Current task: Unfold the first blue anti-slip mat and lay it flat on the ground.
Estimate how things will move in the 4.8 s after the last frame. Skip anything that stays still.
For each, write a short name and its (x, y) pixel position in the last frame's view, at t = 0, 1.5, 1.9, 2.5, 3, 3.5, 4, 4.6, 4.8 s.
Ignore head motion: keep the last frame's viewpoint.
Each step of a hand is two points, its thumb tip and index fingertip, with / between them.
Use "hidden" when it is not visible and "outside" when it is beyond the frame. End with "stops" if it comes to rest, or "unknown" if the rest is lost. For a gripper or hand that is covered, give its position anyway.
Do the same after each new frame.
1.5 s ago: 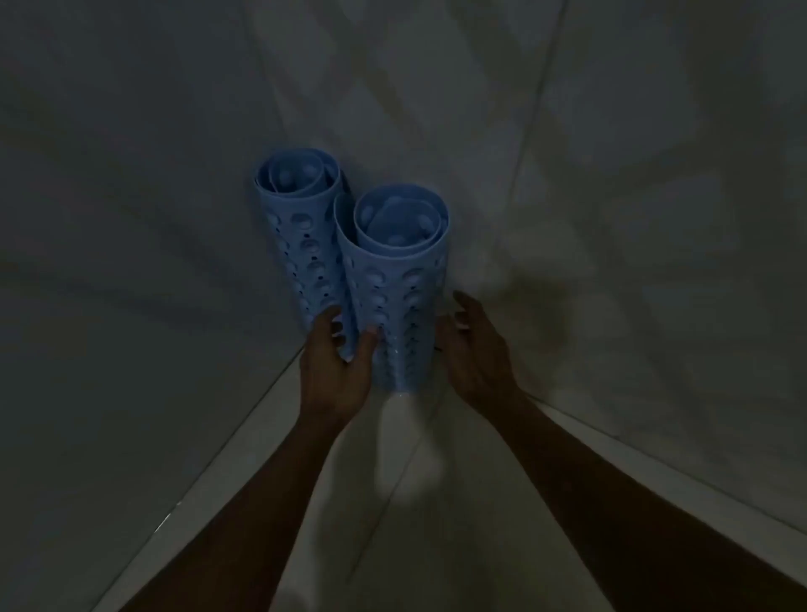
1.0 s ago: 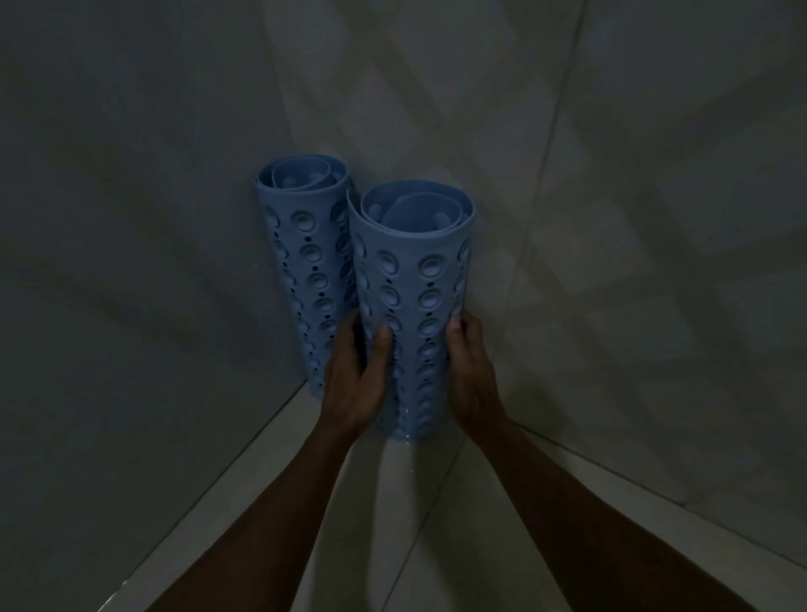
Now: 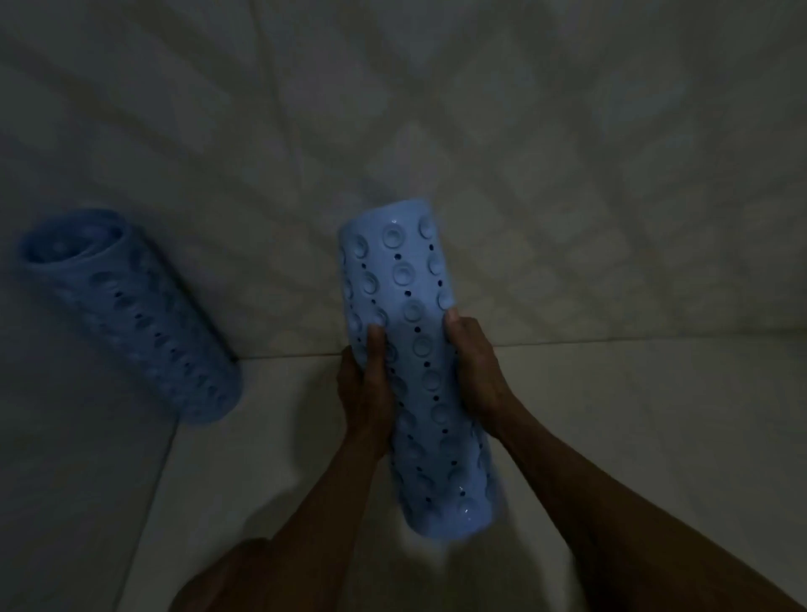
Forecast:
blue anti-slip mat: (414, 366) outside outside outside (791, 485) (779, 486) (766, 497) (747, 495) (736, 492)
left hand: (377, 327)/(381, 325) outside outside/(801, 411) outside/(752, 430) (790, 442)/(724, 435) (792, 478)/(727, 471) (761, 500)/(708, 481) (698, 514)/(652, 507) (673, 524)/(643, 525)
right hand: (449, 302)/(434, 324) outside outside outside/(774, 428) (794, 438)/(771, 420) (768, 468)/(769, 436) (753, 491)/(754, 465) (689, 477)/(682, 444) (666, 484)/(664, 441)

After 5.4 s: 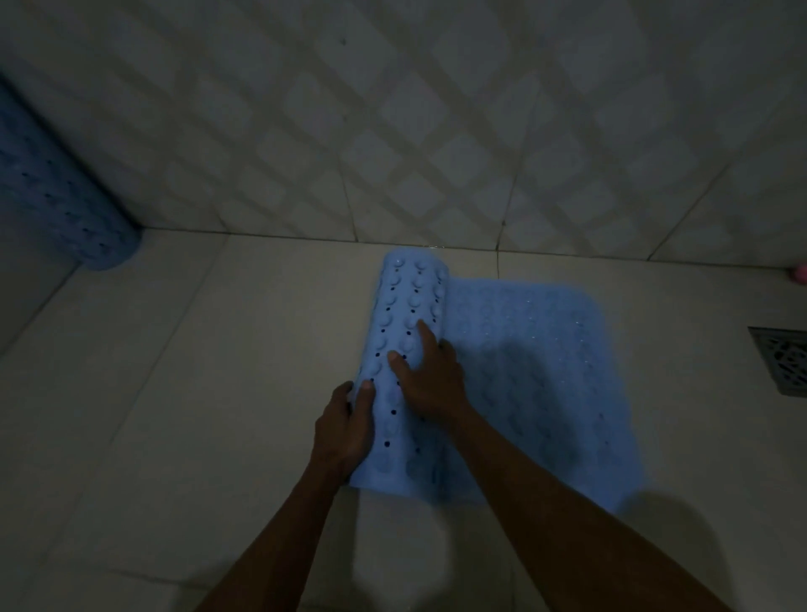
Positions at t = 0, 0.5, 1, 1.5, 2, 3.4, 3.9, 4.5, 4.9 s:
blue anti-slip mat: (492, 385) (443, 372) (440, 376) (421, 366) (391, 367) (399, 369) stops
left hand: (365, 379)/(356, 379) (315, 369)/(322, 377) (313, 396)/(292, 374) (270, 379)/(248, 368) (236, 377)/(230, 371) (304, 312)/(292, 285) (305, 313)/(291, 290) (286, 395)/(272, 363) (287, 394)/(273, 359)
right hand: (387, 353)/(420, 320) (331, 329)/(379, 309) (306, 341)/(341, 329) (269, 338)/(274, 320) (255, 332)/(246, 303) (320, 323)/(335, 286) (323, 323)/(339, 290) (317, 414)/(330, 371) (319, 412)/(332, 370)

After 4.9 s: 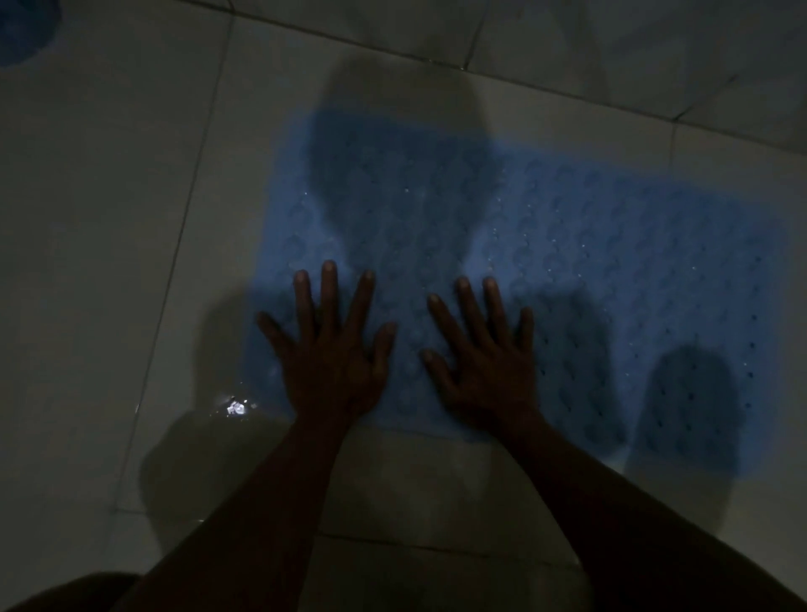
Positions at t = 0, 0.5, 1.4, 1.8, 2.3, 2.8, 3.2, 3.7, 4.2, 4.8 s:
left hand: (387, 327)/(361, 275) (387, 326)/(363, 277) (667, 358)/(655, 306) (659, 355)/(652, 302) (679, 285)/(657, 240) (663, 240)/(642, 198) (656, 247)/(653, 200) (656, 242)/(653, 199) (617, 286)/(615, 240) (438, 146)/(378, 83)
right hand: (430, 352)/(444, 297) (434, 350)/(445, 295) (682, 374)/(717, 331) (676, 371)/(717, 330) (704, 300)/(720, 274) (689, 257)/(722, 216) (679, 259)/(709, 220) (682, 257)/(709, 219) (669, 283)/(688, 247) (516, 144)/(541, 83)

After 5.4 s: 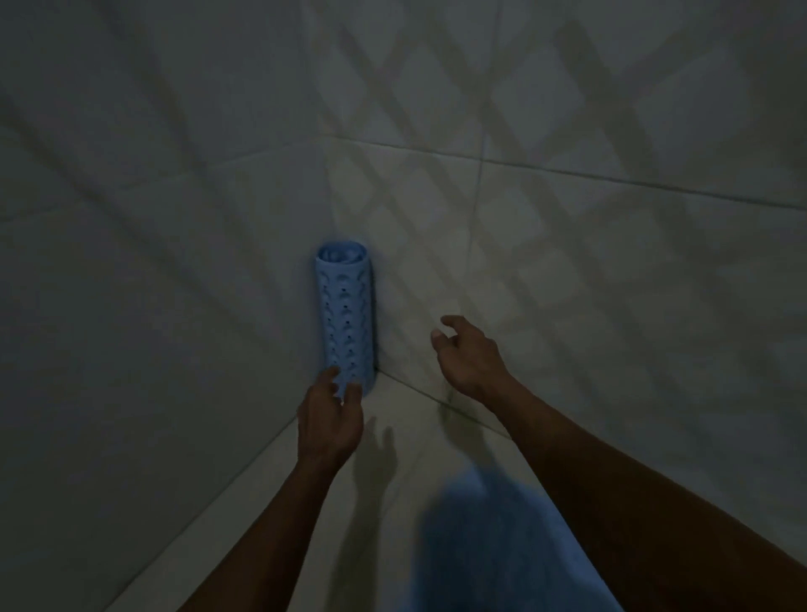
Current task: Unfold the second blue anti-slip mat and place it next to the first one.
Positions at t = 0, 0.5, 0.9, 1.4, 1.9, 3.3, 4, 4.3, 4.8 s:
blue anti-slip mat: (347, 318) (347, 318) (347, 311) (360, 346) (412, 365) outside outside outside outside
left hand: (354, 381)/(339, 371) (329, 296)/(313, 294) (335, 275)/(337, 273) (336, 265)/(343, 282) (396, 261)/(381, 270) outside outside unknown
right hand: (434, 329)/(442, 319) (376, 288)/(378, 283) (364, 281)/(369, 273) (366, 271)/(363, 280) (441, 244)/(435, 259) outside outside unknown

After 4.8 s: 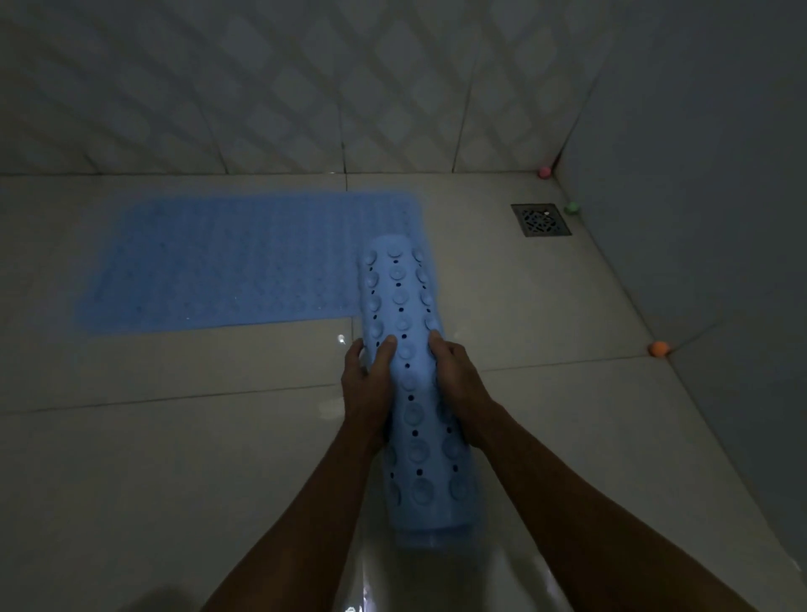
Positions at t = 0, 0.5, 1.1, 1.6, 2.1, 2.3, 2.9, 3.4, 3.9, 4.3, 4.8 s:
blue anti-slip mat: (412, 389) (426, 439) (412, 433) (388, 435) (390, 436) (401, 430) (384, 430) (365, 433) (341, 434) (334, 429) (327, 429)
left hand: (397, 343)/(380, 339) (439, 377)/(412, 380) (426, 371)/(401, 378) (361, 389)/(348, 389) (350, 394)/(350, 386) (363, 390)/(361, 383) (304, 396)/(306, 399) (250, 413)/(251, 416) (196, 417)/(194, 419) (172, 407)/(185, 414) (129, 420)/(143, 423)
right hand: (427, 330)/(422, 348) (462, 380)/(455, 389) (453, 374)/(454, 382) (405, 389)/(425, 376) (390, 390)/(404, 371) (402, 383)/(416, 362) (338, 391)/(363, 367) (306, 389)/(336, 370) (233, 408)/(270, 383) (203, 399)/(240, 377) (192, 394)/(231, 367)

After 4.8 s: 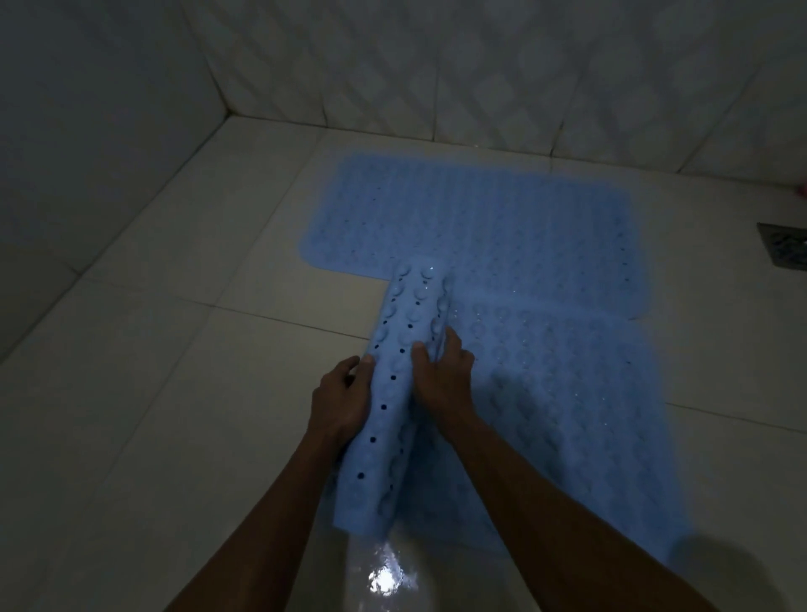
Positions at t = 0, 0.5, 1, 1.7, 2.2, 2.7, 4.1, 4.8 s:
blue anti-slip mat: (511, 416) (494, 418) (463, 404) (442, 397) stops
left hand: (369, 352)/(365, 357) (333, 367)/(318, 358) (295, 382)/(279, 346) (323, 346)/(312, 315) (334, 340)/(323, 304) (341, 328)/(324, 295) (319, 407)/(299, 375) (478, 436)/(463, 391)
right hand: (416, 345)/(443, 329) (364, 344)/(373, 330) (344, 343)/(346, 327) (364, 339)/(373, 310) (370, 328)/(385, 293) (369, 335)/(386, 299) (352, 420)/(366, 377) (531, 458)/(553, 416)

